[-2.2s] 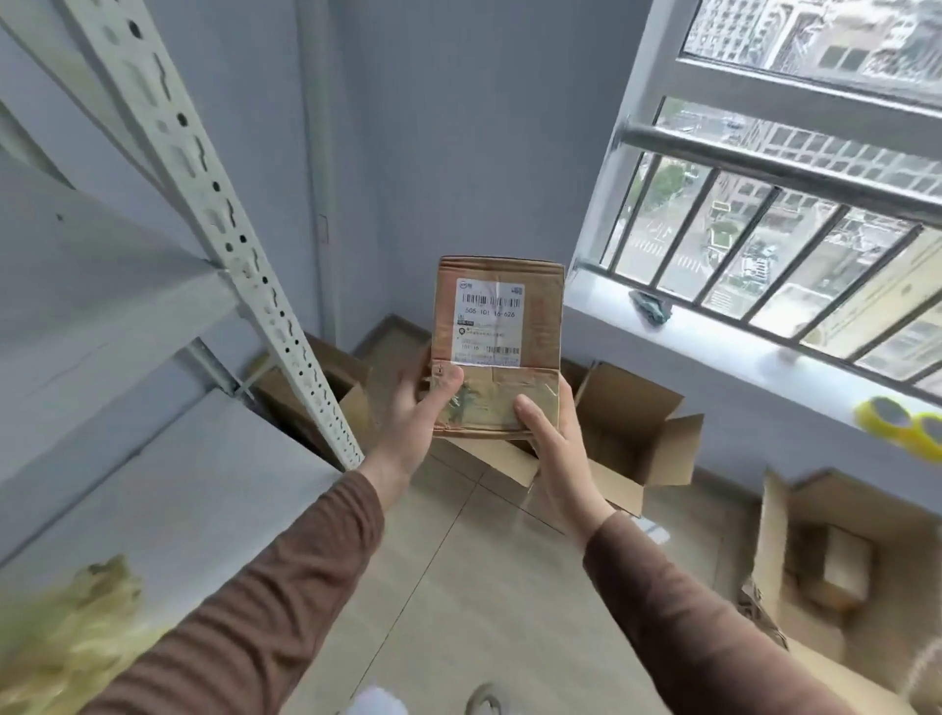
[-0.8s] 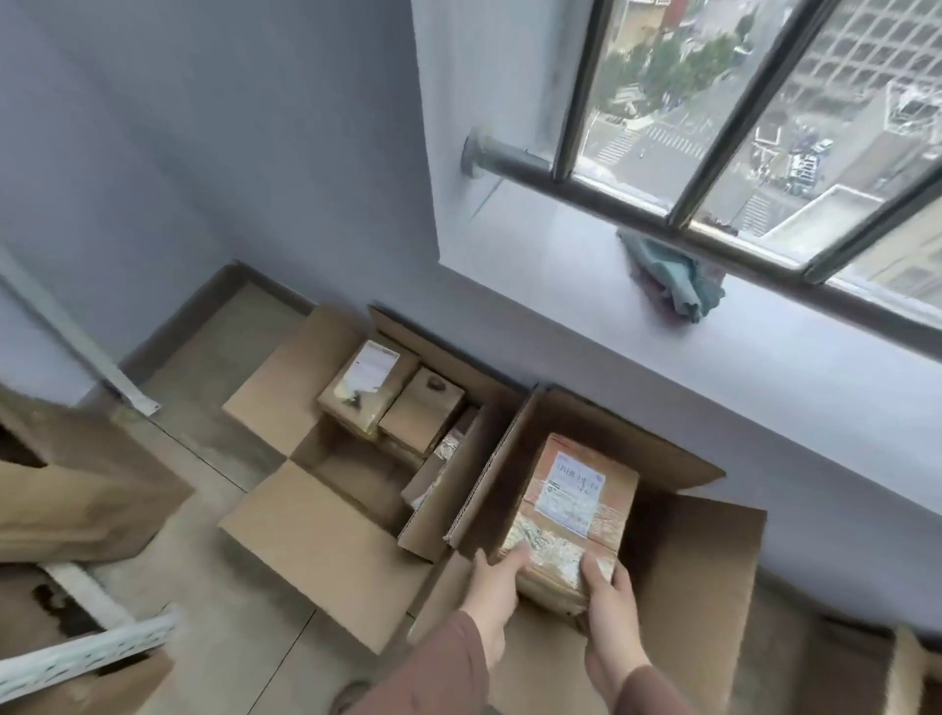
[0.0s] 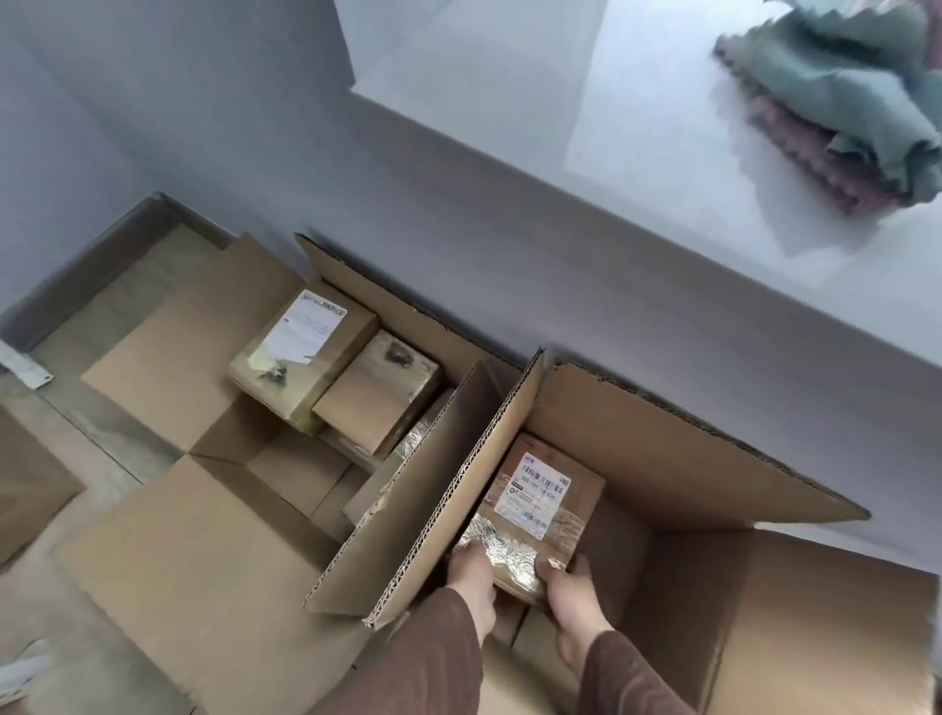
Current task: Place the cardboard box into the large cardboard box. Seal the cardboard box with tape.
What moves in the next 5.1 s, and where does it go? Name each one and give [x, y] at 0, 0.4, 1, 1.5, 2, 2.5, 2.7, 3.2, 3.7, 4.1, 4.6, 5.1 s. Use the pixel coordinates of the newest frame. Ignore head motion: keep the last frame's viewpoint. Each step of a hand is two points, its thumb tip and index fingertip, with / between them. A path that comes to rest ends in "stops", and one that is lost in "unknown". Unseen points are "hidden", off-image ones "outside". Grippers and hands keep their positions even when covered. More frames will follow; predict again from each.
right hand: [533, 570]/[547, 554] [534, 560]/[584, 548] unknown

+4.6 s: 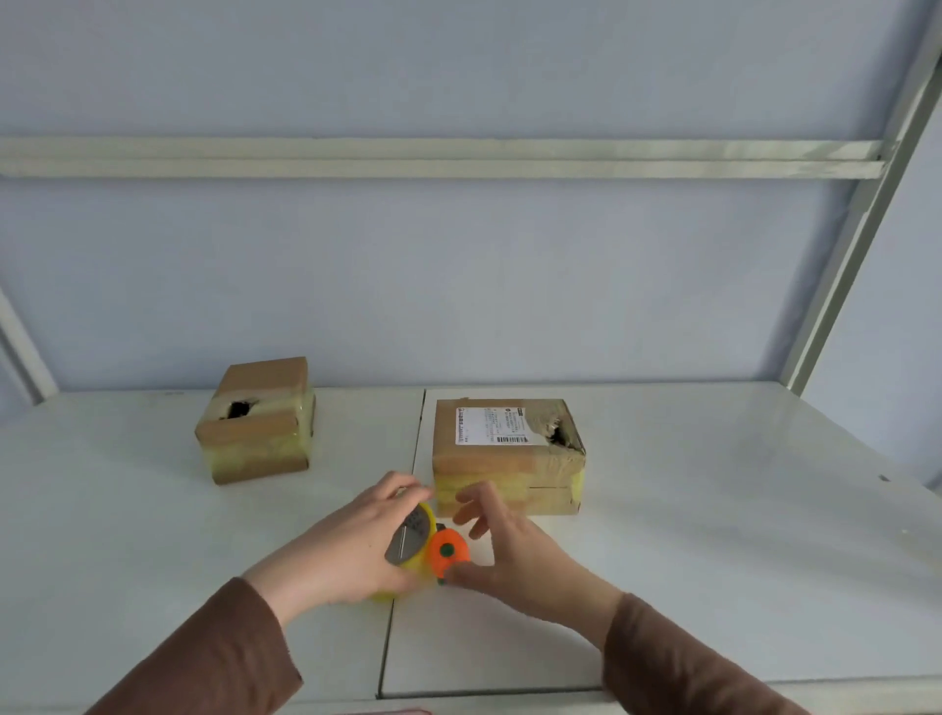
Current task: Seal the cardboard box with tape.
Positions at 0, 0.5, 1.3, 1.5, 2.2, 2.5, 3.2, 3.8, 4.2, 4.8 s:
yellow tape roll: [408, 543] [423, 566] [492, 590] [499, 551] [581, 599] [586, 565] [578, 560] [575, 560] [584, 541] [588, 537]
orange carrot-shaped cutter: [447, 553] [475, 559] [611, 489] [625, 545] [637, 568] [629, 519] [616, 516] [610, 519] [626, 502] [628, 506]
left hand: [429, 580]/[440, 487] [476, 579]/[467, 543] [538, 537]/[534, 551] [533, 491]/[532, 497] [555, 355]/[553, 362] [565, 376]/[557, 376] [537, 385]/[524, 376] [557, 367]/[543, 385] [544, 475]/[575, 427] [549, 462]/[556, 410]
right hand: [443, 569]/[457, 505] [471, 572]/[473, 552] [574, 463]/[598, 498] [585, 521]/[582, 525] [587, 547]/[566, 513] [582, 502]/[574, 494] [577, 494]/[565, 490] [573, 501]/[566, 493] [583, 485]/[577, 479] [591, 489]/[579, 467]

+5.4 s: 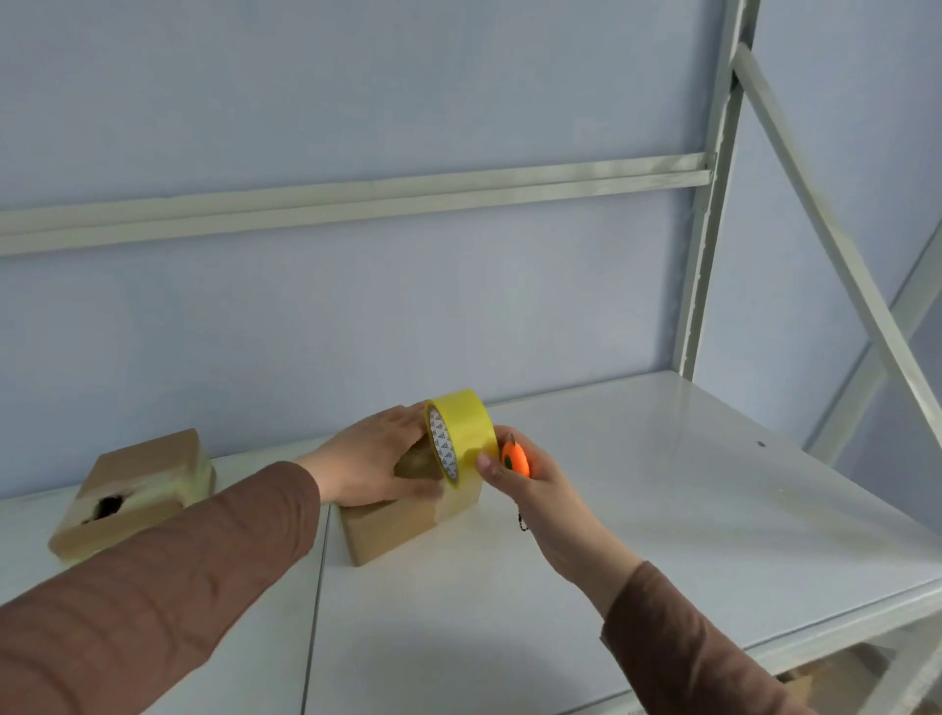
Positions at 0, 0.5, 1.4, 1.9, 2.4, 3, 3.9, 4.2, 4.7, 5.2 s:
labelled cardboard box with torn corner: [408, 494] [398, 482] [390, 465] stops
yellow tape roll: [461, 438] [477, 511] [472, 561] [472, 562] [467, 559] [422, 584] [408, 580] [417, 557] [434, 536] [443, 548]
orange carrot-shaped cutter: [515, 460] [512, 493] [532, 470] [465, 456] [487, 457] [450, 438] [462, 462] [486, 483] [469, 523] [480, 542]
left hand: [442, 485]/[445, 417] [424, 461]/[453, 423] [461, 502]/[469, 504] [457, 497]/[476, 505] [448, 502]/[465, 507] [430, 519]/[443, 528] [403, 505]/[419, 511] [413, 480]/[423, 486] [421, 465]/[427, 464] [414, 462]/[420, 463]
right hand: [474, 458]/[462, 442] [476, 490]/[485, 512] [503, 476]/[530, 460] [458, 459]/[466, 448] [487, 453]/[486, 441] [447, 452]/[450, 434] [451, 462]/[450, 458] [454, 470]/[466, 488] [431, 524]/[427, 461] [441, 536]/[431, 462]

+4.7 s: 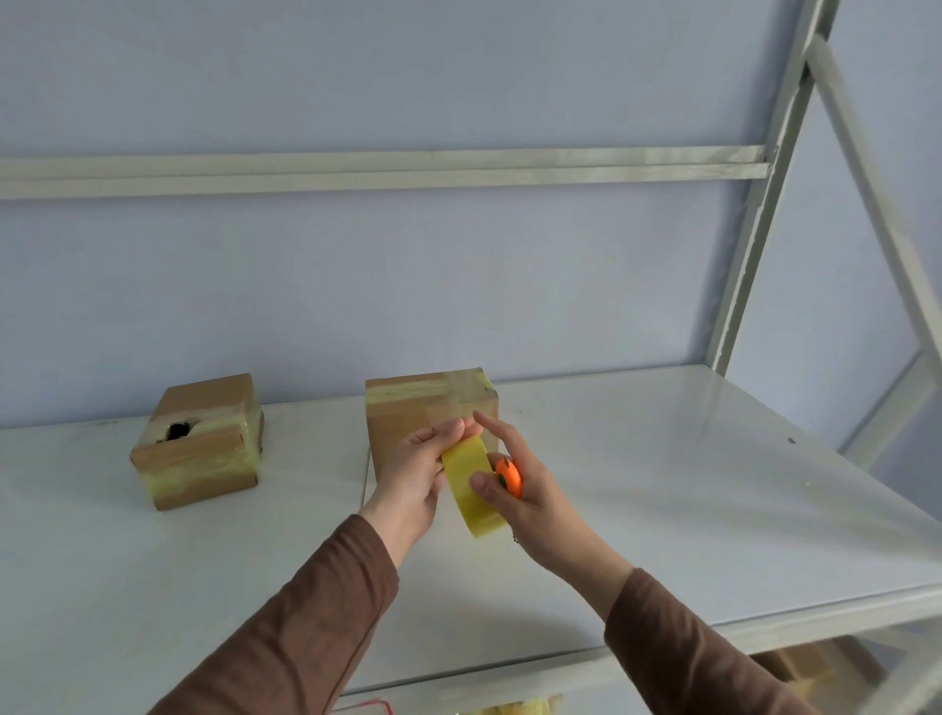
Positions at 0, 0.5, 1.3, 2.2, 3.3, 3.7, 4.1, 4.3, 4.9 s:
labelled cardboard box with torn corner: [430, 416] [430, 416] [430, 416] [430, 416] [430, 416] [439, 429] [442, 445] stops
yellow tape roll: [474, 485] [484, 494] [493, 509] [494, 459] [492, 467] [501, 434] [487, 396] [482, 387] [514, 494]
orange carrot-shaped cutter: [509, 475] [521, 489] [550, 468] [524, 432] [520, 442] [537, 411] [533, 410] [522, 412] [539, 465]
left hand: [465, 422]/[470, 421] [460, 416]/[465, 419] [474, 326]/[471, 322] [463, 340]/[468, 325] [465, 344]/[465, 341] [462, 408]/[480, 375] [471, 441]/[471, 376] [465, 455]/[463, 377] [464, 447]/[486, 399]
right hand: [474, 471]/[474, 415] [485, 481]/[481, 413] [505, 455]/[511, 421] [497, 426]/[483, 408] [490, 439]/[480, 417] [499, 400]/[495, 380] [501, 395]/[500, 371] [489, 406]/[483, 407] [504, 464]/[533, 478]

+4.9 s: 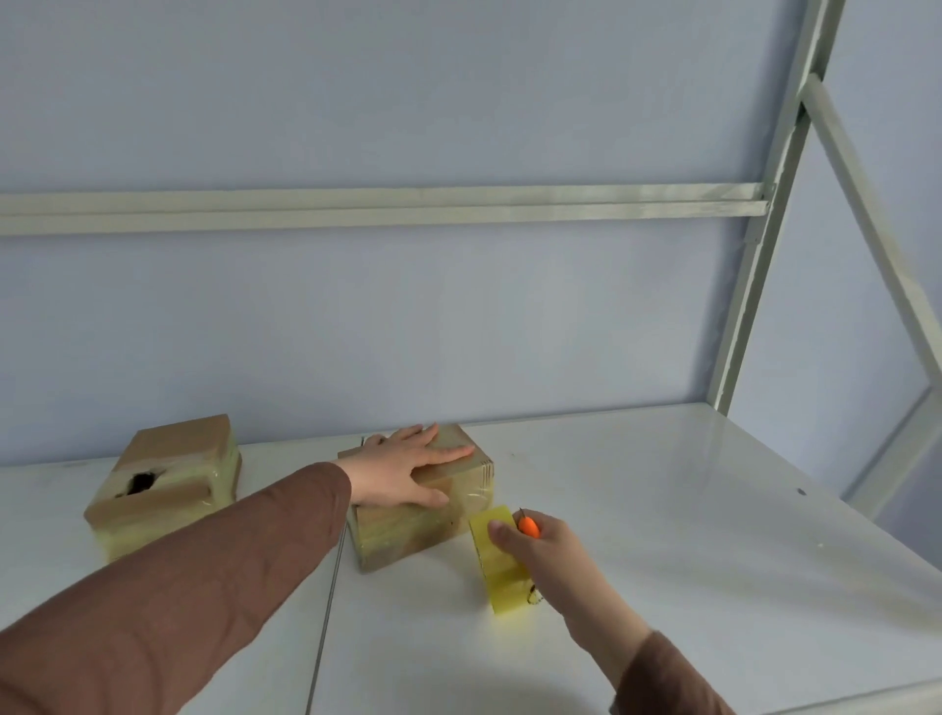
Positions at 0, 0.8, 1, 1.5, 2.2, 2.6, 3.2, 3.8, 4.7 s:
labelled cardboard box with torn corner: [418, 498] [422, 502] [417, 493] [434, 510] [428, 510] [435, 490] stops
yellow tape roll: [500, 560] [480, 446] [487, 526] [522, 532] [509, 534] [502, 606] [502, 598] [487, 607] [397, 635]
orange carrot-shaped cutter: [528, 528] [527, 469] [522, 517] [564, 504] [552, 525] [535, 568] [577, 536] [503, 503] [474, 500]
left hand: [449, 501]/[474, 446] [450, 498]/[463, 429] [440, 476]/[469, 431] [457, 469]/[480, 434] [452, 513]/[485, 460] [441, 489]/[487, 461] [493, 534]/[503, 547] [488, 541]/[511, 557] [439, 602]/[429, 604]
right hand: [490, 525]/[522, 543] [487, 459]/[484, 463] [484, 505]/[493, 531] [511, 488]/[514, 520] [512, 512]/[514, 540] [484, 555]/[494, 586] [533, 521]/[560, 531] [498, 501]/[504, 488] [476, 500]/[466, 502]

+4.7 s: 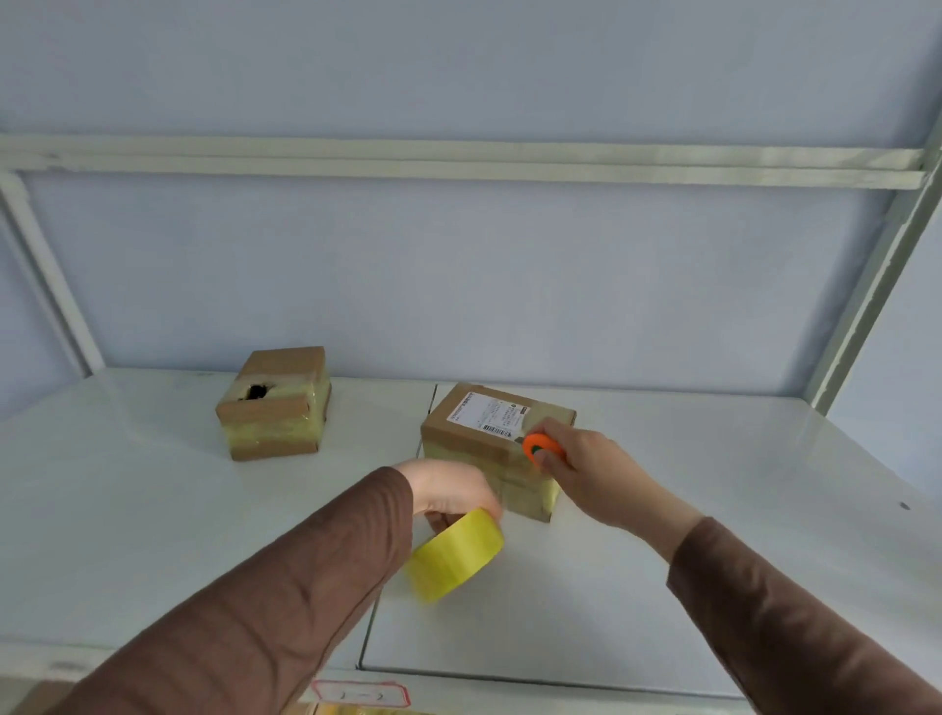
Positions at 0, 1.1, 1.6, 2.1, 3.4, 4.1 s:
labelled cardboard box with torn corner: [495, 447] [495, 447] [504, 443] [502, 441] [511, 493] [516, 493]
yellow tape roll: [455, 556] [274, 526] stops
orange carrot-shaped cutter: [540, 448] [327, 544] [332, 530] stops
left hand: [495, 536]/[486, 535] [310, 563]/[334, 472] [503, 436]/[505, 417] [523, 461]/[520, 437] [507, 508]/[508, 434] [432, 429]/[436, 437]
right hand: [540, 450]/[530, 451] [329, 522]/[341, 516] [559, 429]/[552, 435] [539, 463]/[554, 451] [530, 511]/[531, 438] [609, 444]/[593, 455]

